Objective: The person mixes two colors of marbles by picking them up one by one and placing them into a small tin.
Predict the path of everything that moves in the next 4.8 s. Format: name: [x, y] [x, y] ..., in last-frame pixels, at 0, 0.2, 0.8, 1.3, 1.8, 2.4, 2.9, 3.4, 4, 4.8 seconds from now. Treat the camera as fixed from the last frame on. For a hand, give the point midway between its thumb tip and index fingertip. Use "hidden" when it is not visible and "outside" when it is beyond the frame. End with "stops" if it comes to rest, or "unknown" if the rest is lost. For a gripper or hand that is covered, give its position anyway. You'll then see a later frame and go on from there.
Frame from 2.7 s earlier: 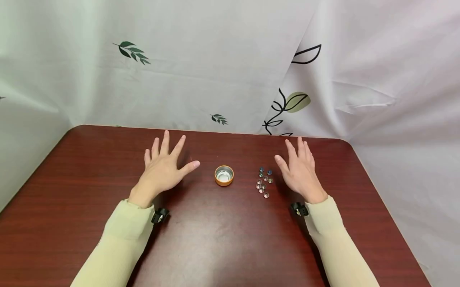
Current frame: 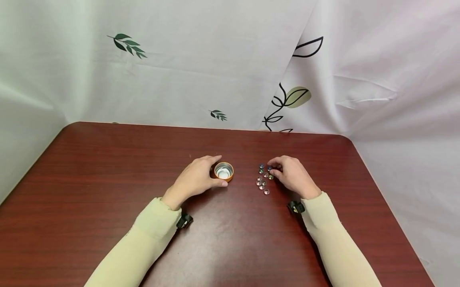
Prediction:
blue glass marble: [270, 169] [270, 169] [270, 169] [270, 169] [270, 169] [272, 166] [272, 164] [269, 164] [262, 164] [249, 165]
right hand: [267, 169] [268, 169] [267, 170] [267, 170] [269, 169] [270, 167] [270, 166] [267, 164] [260, 166] [247, 167]

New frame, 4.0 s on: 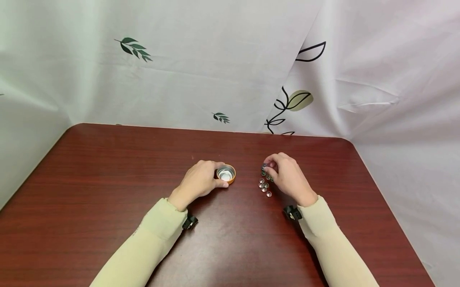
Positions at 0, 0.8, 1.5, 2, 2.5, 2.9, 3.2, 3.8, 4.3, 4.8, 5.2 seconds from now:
blue glass marble: [265, 166] [252, 167] [241, 168] [236, 170] [231, 172] [229, 171] [226, 172] [223, 172] [223, 173] [223, 173] hidden
right hand: [263, 168] [250, 169] [239, 170] [232, 173] [228, 174] [226, 173] [223, 175] stops

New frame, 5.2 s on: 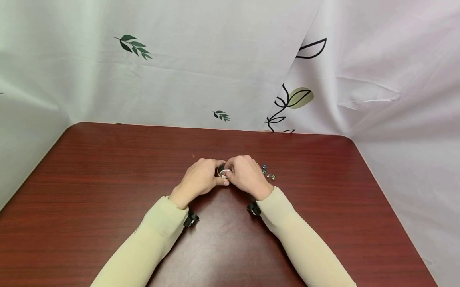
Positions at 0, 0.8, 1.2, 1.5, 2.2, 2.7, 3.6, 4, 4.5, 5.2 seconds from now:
right hand: [222, 173] [228, 169] [239, 168] [247, 167] [261, 167] [265, 169] [272, 177] [272, 178] stops

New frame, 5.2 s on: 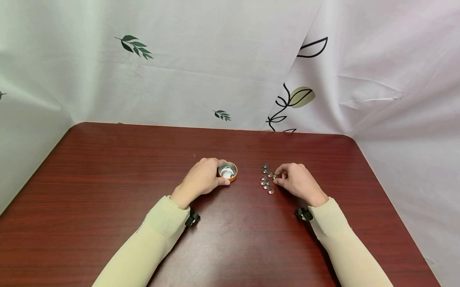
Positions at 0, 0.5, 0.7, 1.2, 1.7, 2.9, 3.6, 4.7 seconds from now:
yellowish glass marble: [275, 176] [274, 177] [275, 176] [276, 174] [275, 171] [265, 165] [257, 164] [240, 167]
right hand: [273, 180] [273, 180] [274, 180] [274, 177] [274, 174] [263, 168] [255, 167] [237, 170]

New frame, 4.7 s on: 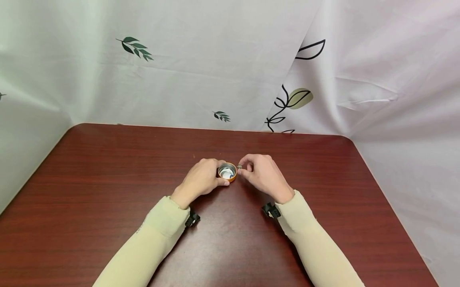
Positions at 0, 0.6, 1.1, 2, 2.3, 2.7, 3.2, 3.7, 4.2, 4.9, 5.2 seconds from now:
yellowish glass marble: [239, 167] [232, 169] [230, 171] [228, 173] [227, 175] [227, 175] [227, 175] [227, 175] [227, 175] hidden hidden
right hand: [236, 171] [229, 173] [226, 175] [226, 177] [227, 176] [230, 173] [232, 170] [246, 169] [257, 168] [268, 176] [271, 179]

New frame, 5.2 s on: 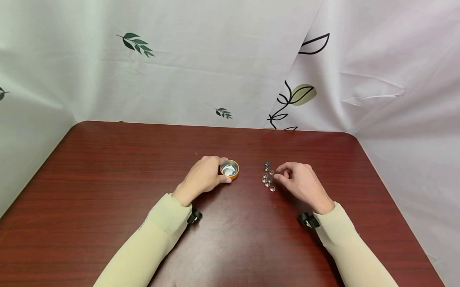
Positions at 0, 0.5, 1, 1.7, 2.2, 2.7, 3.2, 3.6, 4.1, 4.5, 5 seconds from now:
clear glass marble: [272, 189] [272, 189] [272, 189] [272, 190] [273, 189] [271, 183] [269, 178] [263, 173] [255, 170] [248, 168] [240, 168]
right hand: [274, 177] [273, 187] [270, 191] [270, 193] [271, 192] [268, 187] [266, 182] [261, 177] [252, 174] [245, 172] [237, 172]

